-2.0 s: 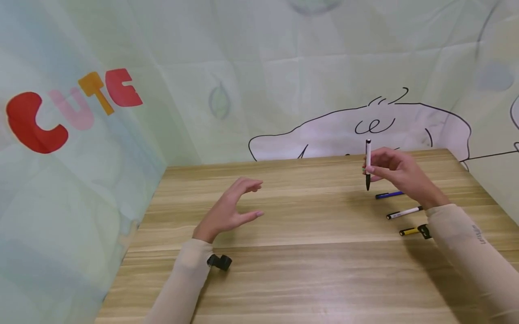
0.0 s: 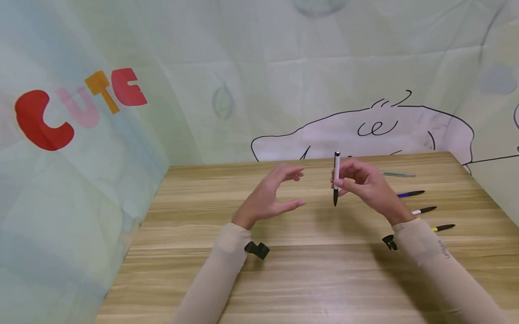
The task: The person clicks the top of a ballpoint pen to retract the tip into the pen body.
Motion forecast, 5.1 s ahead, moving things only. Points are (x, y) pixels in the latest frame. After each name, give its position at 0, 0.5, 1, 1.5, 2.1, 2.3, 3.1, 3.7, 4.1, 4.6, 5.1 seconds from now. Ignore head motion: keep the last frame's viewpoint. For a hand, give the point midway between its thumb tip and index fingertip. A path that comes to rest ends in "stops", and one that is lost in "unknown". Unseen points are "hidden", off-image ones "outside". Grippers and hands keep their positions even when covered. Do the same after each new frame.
white ballpoint pen with black grip: (337, 178) (328, 183) (320, 184) (314, 186) (311, 185) (311, 185) (312, 184) (312, 182) (312, 179) (313, 179) (316, 180)
left hand: (294, 185) (301, 180) (306, 178) (307, 179) (303, 180) (303, 180) (304, 179) (303, 176) (303, 174) (300, 175) (294, 178)
right hand: (324, 179) (315, 183) (308, 184) (302, 186) (299, 185) (299, 185) (299, 183) (299, 181) (300, 181) (301, 180) (304, 181)

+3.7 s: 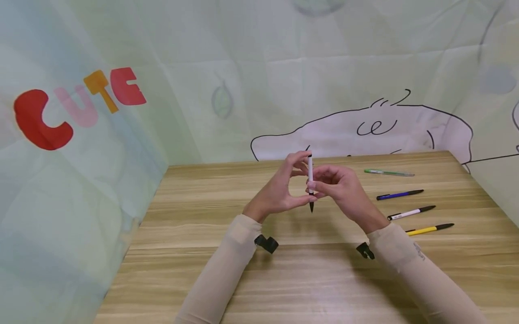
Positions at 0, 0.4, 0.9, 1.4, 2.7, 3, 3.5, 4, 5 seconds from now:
white ballpoint pen with black grip: (311, 182) (312, 179) (313, 179) (316, 180) (339, 181) (348, 179) (361, 177) (370, 177) (385, 176)
left hand: (303, 176) (302, 173) (300, 174) (293, 178) (262, 190) (257, 192) (249, 194) (241, 198) (234, 203)
right hand: (298, 180) (299, 181) (300, 180) (303, 180) (326, 183) (335, 181) (347, 179) (355, 178) (371, 177)

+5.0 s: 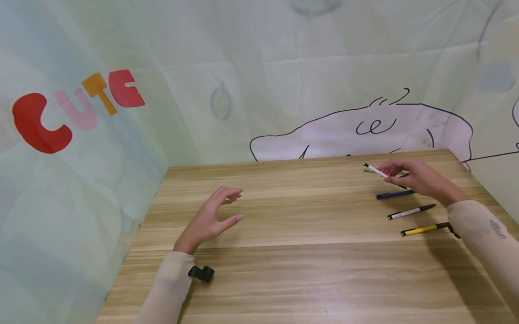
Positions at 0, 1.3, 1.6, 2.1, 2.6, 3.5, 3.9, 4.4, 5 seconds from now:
white ballpoint pen with black grip: (384, 176) (393, 182) stops
right hand: (370, 176) (378, 184) (378, 185) (379, 181) (378, 191) (381, 196) (381, 195) (381, 194) (378, 189)

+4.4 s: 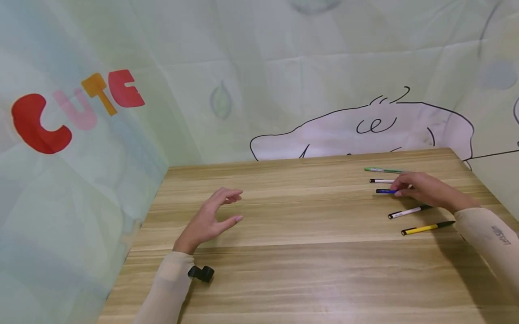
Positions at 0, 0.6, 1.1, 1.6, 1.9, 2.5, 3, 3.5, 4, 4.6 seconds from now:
blue ballpoint pen with black grip: (396, 192) (392, 187) (385, 186) (373, 183) (367, 182) (354, 181) (344, 181) (335, 180) (326, 179) (317, 179)
left hand: (234, 205) (238, 202) (245, 199) (254, 195) (257, 194) (263, 190) (273, 185) (282, 181) (290, 178) (297, 175)
right hand: (382, 193) (379, 188) (368, 185) (358, 184) (353, 184) (341, 184) (332, 183) (322, 182) (312, 180) (304, 179)

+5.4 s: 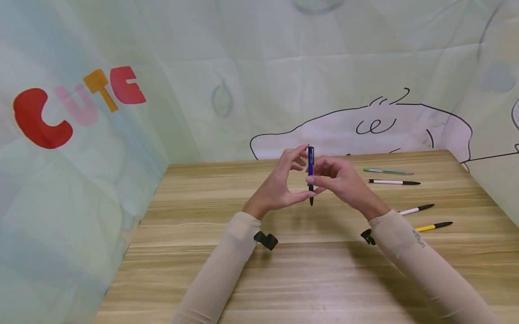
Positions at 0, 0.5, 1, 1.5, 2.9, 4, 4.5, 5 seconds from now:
blue ballpoint pen with black grip: (311, 176) (310, 175) (310, 175) (309, 174) (313, 176) (331, 182) (343, 183) (358, 183)
left hand: (302, 170) (302, 169) (303, 169) (302, 168) (284, 172) (255, 186) (246, 191) (239, 194)
right hand: (298, 176) (296, 175) (296, 175) (295, 173) (298, 176) (318, 182) (330, 183) (344, 183)

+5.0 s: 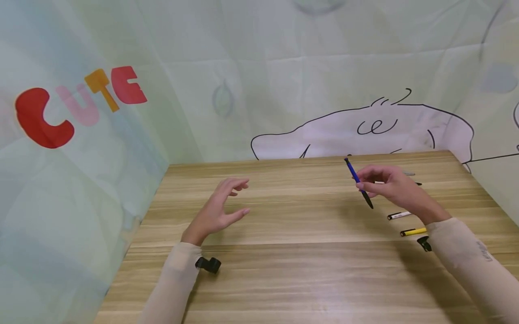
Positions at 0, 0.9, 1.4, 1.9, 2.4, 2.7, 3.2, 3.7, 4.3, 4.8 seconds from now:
blue ballpoint pen with black grip: (359, 184) (378, 185) (387, 186) (392, 187) (394, 187) (394, 189) (397, 191) (397, 195) stops
right hand: (345, 184) (362, 183) (371, 185) (376, 188) (380, 188) (381, 189) (384, 192) stops

